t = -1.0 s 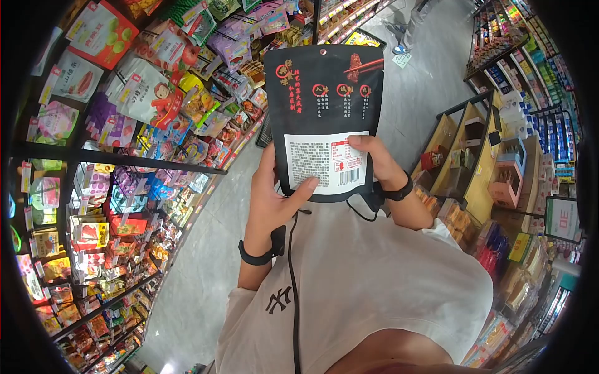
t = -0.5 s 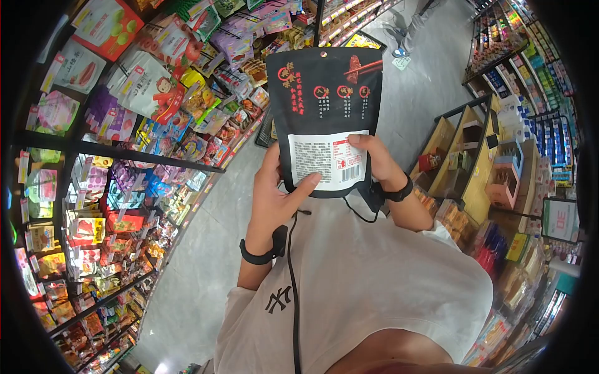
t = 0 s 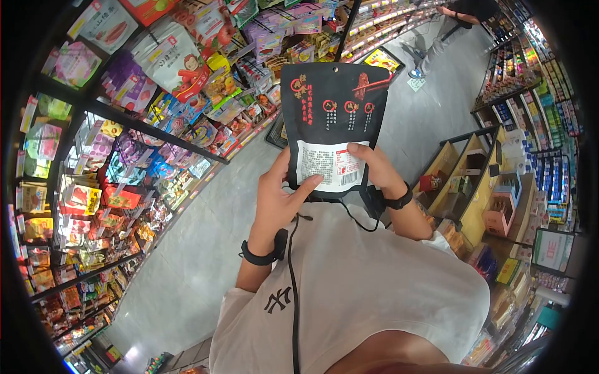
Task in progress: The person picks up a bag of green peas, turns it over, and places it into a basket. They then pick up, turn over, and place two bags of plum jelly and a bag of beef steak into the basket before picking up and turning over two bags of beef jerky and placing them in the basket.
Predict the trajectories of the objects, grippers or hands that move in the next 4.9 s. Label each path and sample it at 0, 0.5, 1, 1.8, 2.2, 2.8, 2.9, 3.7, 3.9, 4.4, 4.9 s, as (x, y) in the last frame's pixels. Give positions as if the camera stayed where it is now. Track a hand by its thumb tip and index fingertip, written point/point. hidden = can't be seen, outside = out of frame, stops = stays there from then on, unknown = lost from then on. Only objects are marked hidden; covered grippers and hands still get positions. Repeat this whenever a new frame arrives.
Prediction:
black beef jerky bag: (331, 128) (287, 149) (300, 110) (319, 121) (305, 121) (291, 135) (291, 135) hidden hidden hidden hidden
left hand: (319, 176)/(303, 141) (259, 185)/(262, 177) (275, 162)/(274, 148) (305, 192)/(307, 194) (301, 195)/(300, 193) (257, 230)/(260, 228) (247, 244)/(249, 240) (191, 259)/(193, 257) (172, 254)/(176, 252) (165, 273)/(167, 271) (161, 305)/(164, 303)
right hand: (349, 144)/(333, 139) (330, 105)/(292, 115) (325, 94)/(321, 94) (320, 115)/(319, 117) (314, 122)/(312, 122) (291, 114)/(290, 117) (276, 116)/(273, 119) (142, 176)/(141, 180) (130, 180)/(130, 184) (115, 211)/(115, 215) (92, 276)/(94, 278)

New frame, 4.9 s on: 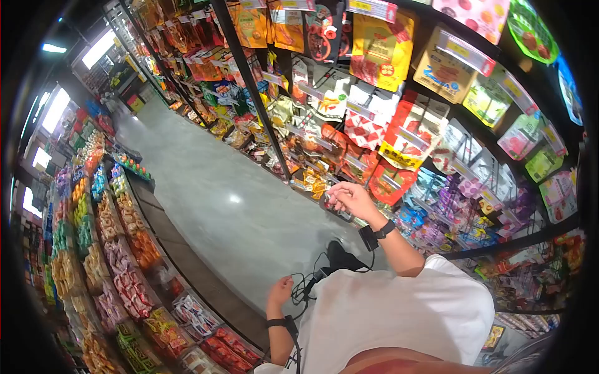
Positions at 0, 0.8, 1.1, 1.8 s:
black beef jerky bag: (323, 32) (323, 32) (322, 32) (272, 56)
left hand: (291, 280)/(289, 276) (259, 170)/(261, 170) (251, 158)/(254, 161) (239, 147)/(244, 148)
right hand: (336, 193)/(329, 194) (315, 60)/(340, 50) (312, 49)/(318, 48) (265, 71)/(277, 68)

